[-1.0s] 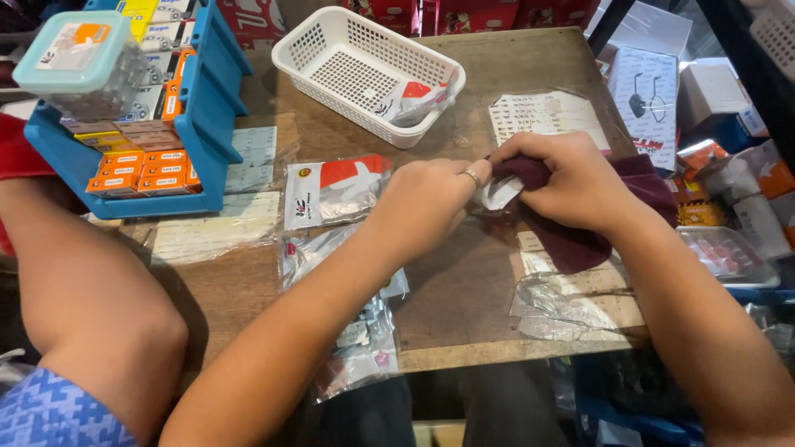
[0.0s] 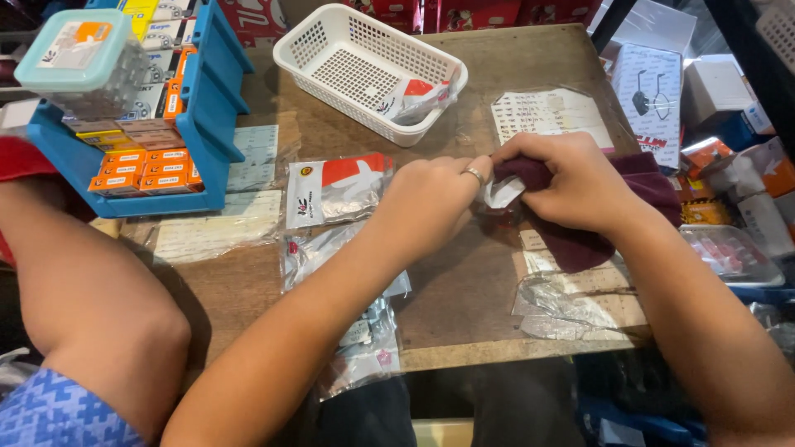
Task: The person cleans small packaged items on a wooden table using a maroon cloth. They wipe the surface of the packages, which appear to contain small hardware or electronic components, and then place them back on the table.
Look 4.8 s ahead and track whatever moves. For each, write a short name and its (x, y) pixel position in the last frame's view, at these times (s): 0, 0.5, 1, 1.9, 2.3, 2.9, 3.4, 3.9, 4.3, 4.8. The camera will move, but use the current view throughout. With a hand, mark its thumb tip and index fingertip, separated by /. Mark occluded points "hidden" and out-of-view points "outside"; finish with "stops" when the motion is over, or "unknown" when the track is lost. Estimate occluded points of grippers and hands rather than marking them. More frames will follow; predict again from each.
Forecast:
maroon cloth: (584, 217) (584, 216) (584, 213) (583, 211) (587, 211) (587, 209) (585, 204) (588, 203) (590, 208) (575, 197)
clear plastic parts packet with red and white print: (497, 197) (491, 198) (483, 192) (481, 207) (494, 168) (490, 205) (481, 219) (480, 199) (476, 222) (482, 209)
left hand: (461, 200)/(476, 173) (462, 197)/(471, 175) (456, 191)/(467, 165) (477, 199)/(475, 181) (456, 177)/(476, 141) (469, 213)/(459, 188) (464, 239)/(458, 166) (477, 185)/(469, 149) (464, 245)/(456, 161) (509, 177)/(490, 163)
right hand: (523, 193)/(496, 165) (513, 190)/(494, 162) (512, 192)/(486, 148) (496, 198)/(484, 156) (532, 174)/(503, 138) (509, 176)/(502, 161) (506, 213)/(492, 154) (508, 180)/(499, 138) (501, 223)/(488, 157) (560, 168)/(542, 121)

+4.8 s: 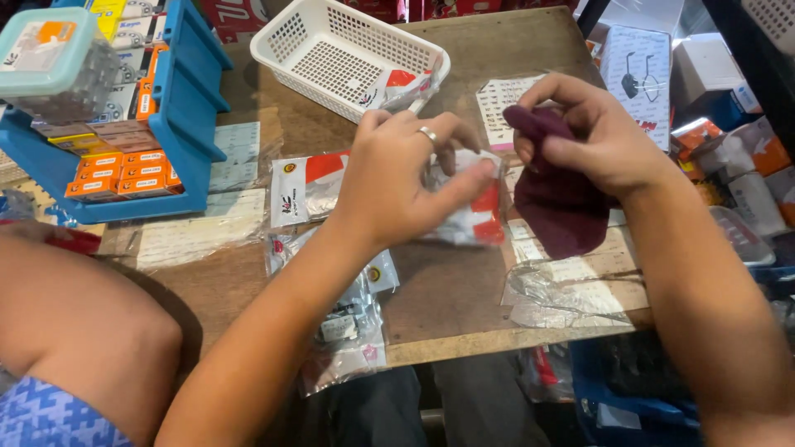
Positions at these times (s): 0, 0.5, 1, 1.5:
maroon cloth: (562, 186) (572, 198) (554, 156) (559, 182)
clear plastic parts packet with red and white print: (466, 202) (457, 204) (473, 149) (463, 173)
left hand: (490, 169)/(472, 155) (446, 181)/(430, 137) (445, 149)/(441, 109) (432, 137)/(438, 88)
right hand: (546, 157)/(525, 110) (494, 179)/(485, 134) (524, 127)/(530, 72) (501, 157)/(508, 120)

